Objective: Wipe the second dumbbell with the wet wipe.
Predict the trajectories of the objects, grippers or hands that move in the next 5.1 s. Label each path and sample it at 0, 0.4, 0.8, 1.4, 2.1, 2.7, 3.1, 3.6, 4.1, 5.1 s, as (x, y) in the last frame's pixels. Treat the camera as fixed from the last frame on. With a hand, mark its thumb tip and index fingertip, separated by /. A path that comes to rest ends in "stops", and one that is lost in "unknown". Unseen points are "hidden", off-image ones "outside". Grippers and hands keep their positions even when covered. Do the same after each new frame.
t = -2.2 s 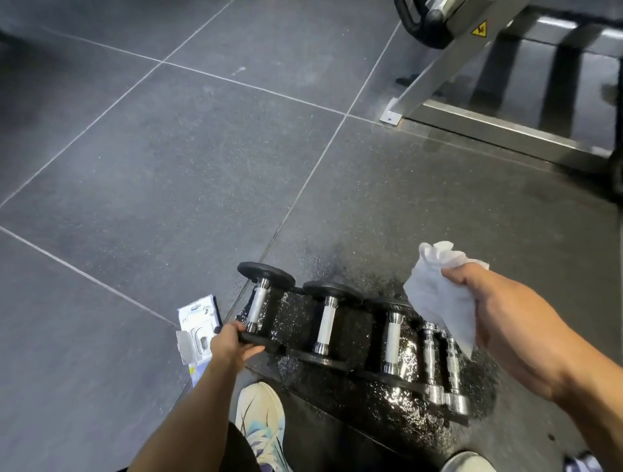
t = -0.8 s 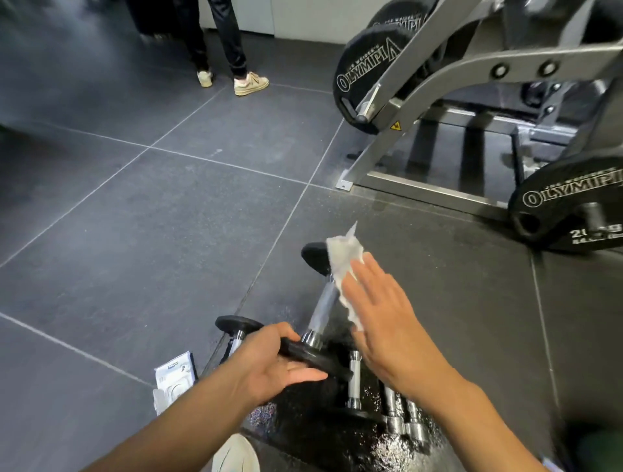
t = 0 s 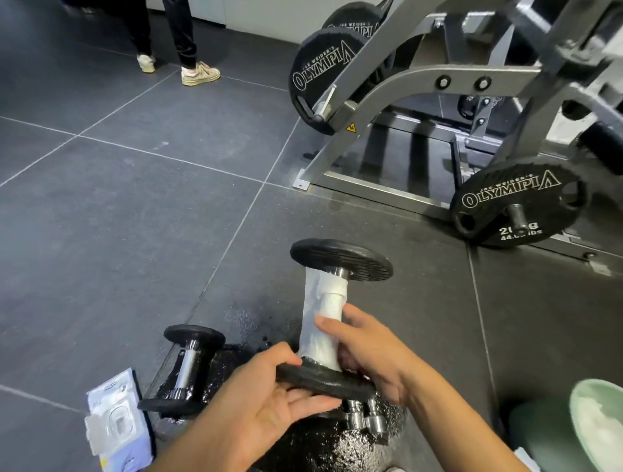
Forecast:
white wet wipe: (322, 311) (380, 301) (361, 297) (358, 309) (354, 306) (361, 308) (370, 300) (371, 316) (364, 328) (380, 321)
black dumbbell with chrome handle: (331, 316) (375, 329) (366, 308) (372, 309) (373, 296) (376, 294) (382, 304) (380, 314) (381, 322) (381, 314)
left hand: (313, 366)/(326, 362) (336, 391)/(365, 392) (331, 357)/(340, 363) (336, 355)/(353, 360) (338, 342)/(329, 321) (355, 338)/(323, 291) (302, 290)/(324, 300) (324, 317)/(313, 325) (367, 381)/(324, 332) (307, 309)/(366, 343)
right hand: (315, 316)/(313, 315) (367, 277)/(378, 293) (330, 300)/(340, 301) (339, 283)/(345, 282) (334, 283)/(349, 293) (342, 274)/(363, 288) (364, 263)/(353, 278) (355, 281)/(379, 310) (356, 301)/(376, 305) (373, 271)/(395, 297)

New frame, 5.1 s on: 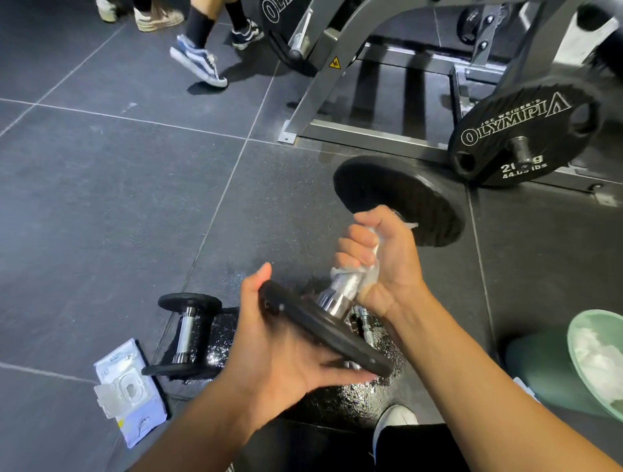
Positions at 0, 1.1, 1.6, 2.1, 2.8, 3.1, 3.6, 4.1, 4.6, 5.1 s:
white wet wipe: (364, 272) (328, 283) (325, 284) (345, 257) (327, 282) (322, 275) (329, 276) (329, 268) (318, 256) (296, 237)
black dumbbell with chrome handle: (362, 263) (337, 255) (337, 258) (345, 257) (334, 245) (324, 251) (326, 254) (316, 263) (295, 265) (292, 269)
left hand: (281, 265)/(350, 296) (314, 299)/(278, 253) (316, 302)/(266, 239) (327, 313)/(277, 254) (246, 243)/(300, 279) (331, 307)/(273, 259) (259, 254)/(318, 280) (302, 324)/(313, 313) (289, 319)/(294, 309) (293, 320)/(296, 311)
right hand: (354, 217)/(380, 243) (297, 249)/(323, 257) (307, 244)/(336, 260) (341, 208)/(357, 228) (292, 246)/(326, 254) (298, 231)/(310, 242) (318, 253)/(309, 245) (321, 254)/(303, 232) (321, 263)/(300, 245) (306, 262)/(289, 247)

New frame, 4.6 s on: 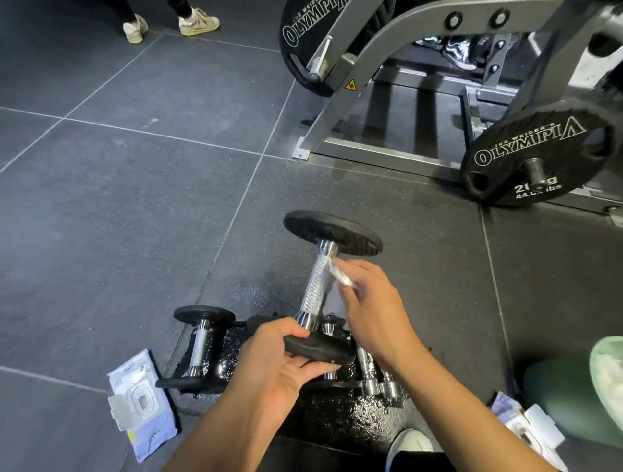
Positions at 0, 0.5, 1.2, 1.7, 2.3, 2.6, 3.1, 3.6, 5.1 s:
white wet wipe: (342, 276) (321, 257) (330, 255) (370, 294) (337, 295) (340, 305) (331, 295) (363, 302) (367, 286)
black dumbbell with chrome handle: (318, 284) (316, 289) (322, 285) (326, 282) (330, 279) (330, 275) (334, 271) (374, 282) (386, 258)
left hand: (312, 338)/(316, 329) (318, 340)/(319, 331) (318, 338)/(321, 327) (320, 334)/(323, 323) (329, 328)/(330, 319) (328, 324)/(333, 314) (329, 323)/(341, 309) (344, 342)/(376, 334) (292, 275)/(327, 284)
right hand: (344, 283)/(324, 265) (330, 282)/(314, 267) (344, 291)/(311, 263) (373, 274)/(364, 273) (348, 287)/(338, 285) (330, 289)/(332, 303) (325, 291)/(325, 302) (337, 283)/(349, 274) (347, 250)/(373, 258)

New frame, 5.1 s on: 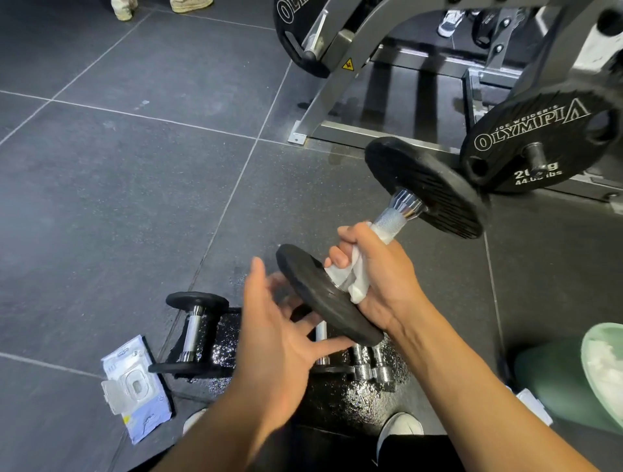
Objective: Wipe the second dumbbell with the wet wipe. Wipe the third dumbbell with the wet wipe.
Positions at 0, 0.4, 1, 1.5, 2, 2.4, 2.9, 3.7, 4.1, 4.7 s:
white wet wipe: (355, 271) (352, 273) (362, 287) (398, 294) (394, 281) (415, 284) (348, 284) (356, 286) (364, 292) (384, 293)
black dumbbell with chrome handle: (375, 241) (369, 249) (420, 278) (476, 323) (450, 306) (430, 310) (373, 345) (263, 359) (261, 338) (279, 334)
left hand: (276, 258)/(314, 269) (318, 264)/(324, 251) (276, 259)/(363, 288) (311, 298)/(301, 268) (417, 388)/(357, 300) (379, 379)/(324, 311) (309, 351)/(319, 336) (250, 360)/(246, 354) (251, 366)/(250, 362) (312, 351)/(319, 383)
right hand: (336, 233)/(362, 241) (330, 235)/(363, 246) (337, 253)/(372, 261) (376, 250)/(411, 265) (388, 228)/(406, 247) (402, 216)/(419, 233) (337, 243)/(338, 252) (358, 279)/(343, 275) (372, 279)/(362, 290) (387, 268)/(368, 280)

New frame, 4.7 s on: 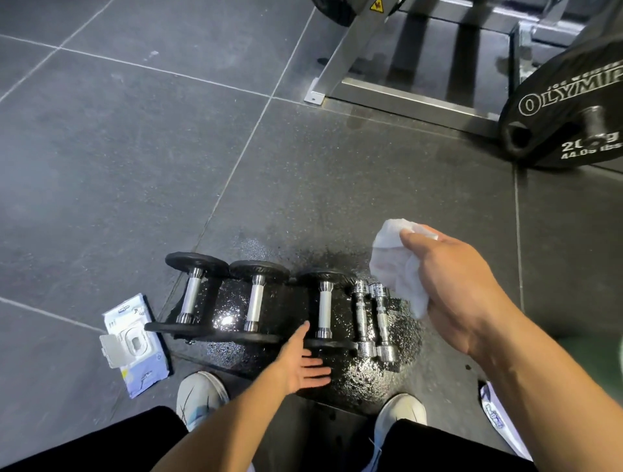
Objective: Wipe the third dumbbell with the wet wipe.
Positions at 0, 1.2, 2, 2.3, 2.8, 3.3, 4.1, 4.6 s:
white wet wipe: (397, 263) (426, 252) (399, 218) (419, 220) (388, 250) (418, 259) (394, 249) (383, 241)
black dumbbell with chrome handle: (325, 309) (410, 236) (390, 232) (415, 243) (399, 247) (420, 238) (406, 230) (413, 216)
left hand: (314, 324)/(319, 357) (364, 328)/(385, 311) (340, 328)/(367, 323) (344, 372)/(371, 367) (359, 329)/(345, 283) (337, 319)/(364, 338) (296, 206)/(375, 252) (416, 317)/(381, 266)
right hand: (404, 233)/(380, 246) (448, 215)/(406, 218) (432, 185)/(392, 180) (424, 166)/(374, 168) (397, 180)/(415, 199) (364, 234)/(408, 254) (356, 214)/(404, 233) (373, 182)/(408, 213)

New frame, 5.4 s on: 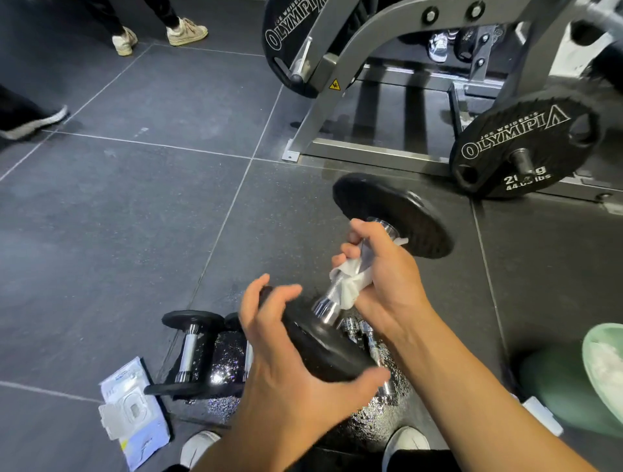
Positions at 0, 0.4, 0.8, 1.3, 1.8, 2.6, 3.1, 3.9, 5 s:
white wet wipe: (353, 275) (353, 286) (349, 279) (353, 280) (359, 283) (354, 284) (364, 279) (361, 283) (339, 278)
black dumbbell with chrome handle: (355, 270) (355, 279) (352, 273) (354, 275) (361, 275) (355, 281) (362, 276) (361, 277) (331, 257)
left hand: (386, 388)/(313, 288) (274, 283)/(338, 312) (376, 369)/(314, 286) (276, 275)/(315, 287) (269, 275)/(301, 296) (285, 283)/(347, 310) (268, 298)/(269, 283) (285, 280)/(323, 305) (312, 320)/(327, 308)
right hand: (346, 221)/(357, 239) (350, 223)/(365, 237) (345, 222)/(357, 240) (342, 230)/(356, 239) (348, 233)/(364, 237) (340, 232)/(358, 242) (358, 221)/(364, 233) (347, 229)/(366, 239) (344, 300)/(320, 284)

